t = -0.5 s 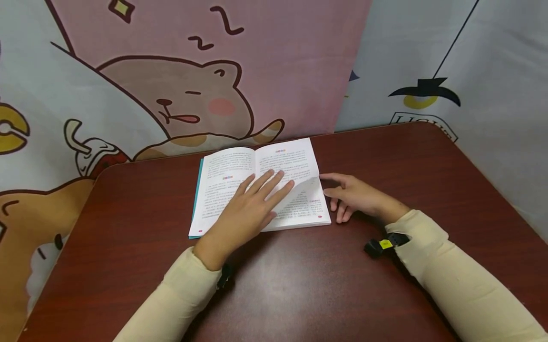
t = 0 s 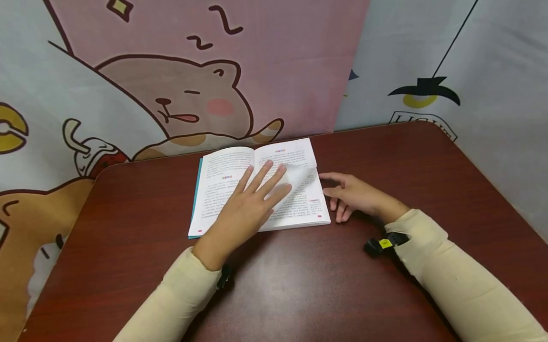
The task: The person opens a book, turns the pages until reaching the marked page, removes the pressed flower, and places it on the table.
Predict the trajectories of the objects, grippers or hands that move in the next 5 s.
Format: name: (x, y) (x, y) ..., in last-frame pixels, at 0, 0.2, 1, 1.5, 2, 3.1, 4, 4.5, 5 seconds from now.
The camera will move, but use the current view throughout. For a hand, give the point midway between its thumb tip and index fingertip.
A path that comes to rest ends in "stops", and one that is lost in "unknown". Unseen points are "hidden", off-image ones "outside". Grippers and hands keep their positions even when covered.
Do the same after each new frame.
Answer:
left hand: (287, 198) (284, 200) (280, 208) (277, 204) (276, 203) (272, 202) (272, 203) (285, 210) (286, 215)

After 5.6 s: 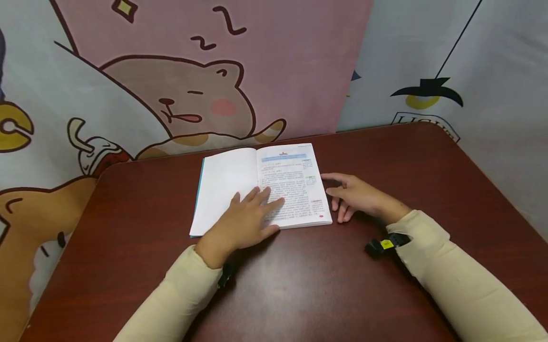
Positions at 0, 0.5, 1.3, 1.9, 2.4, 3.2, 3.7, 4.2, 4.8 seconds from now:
left hand: (287, 214) (287, 213) (288, 211) (293, 204) (293, 206) (283, 187) (285, 188) (284, 189) (272, 185)

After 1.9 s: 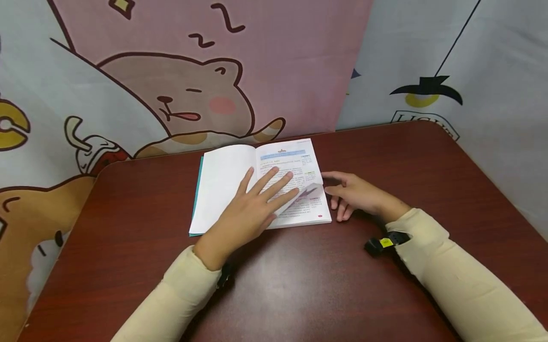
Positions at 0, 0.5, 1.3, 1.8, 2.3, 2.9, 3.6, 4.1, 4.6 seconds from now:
left hand: (292, 203) (292, 206) (282, 186) (284, 187) (284, 188) (271, 184) (273, 190) (273, 199) (273, 201)

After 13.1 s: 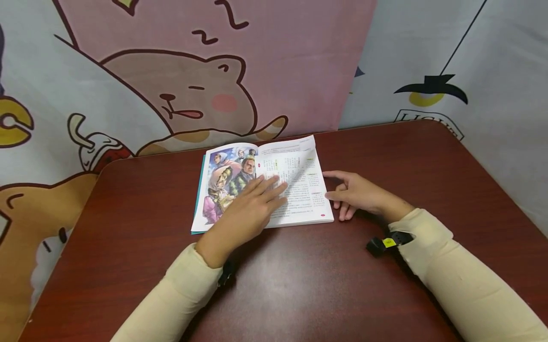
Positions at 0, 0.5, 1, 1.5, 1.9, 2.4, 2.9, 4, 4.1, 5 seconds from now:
left hand: (284, 205) (282, 206) (281, 204) (279, 203) (277, 201) (275, 200) (274, 200) (275, 202) (275, 202) (288, 210)

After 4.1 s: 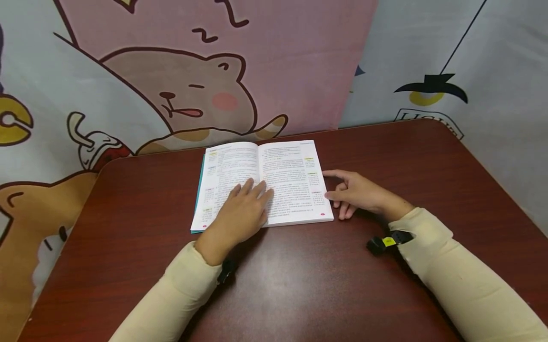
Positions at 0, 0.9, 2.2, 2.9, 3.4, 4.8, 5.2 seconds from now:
left hand: (275, 201) (288, 209) (287, 209) (286, 209) (287, 211) (293, 197) (292, 198)

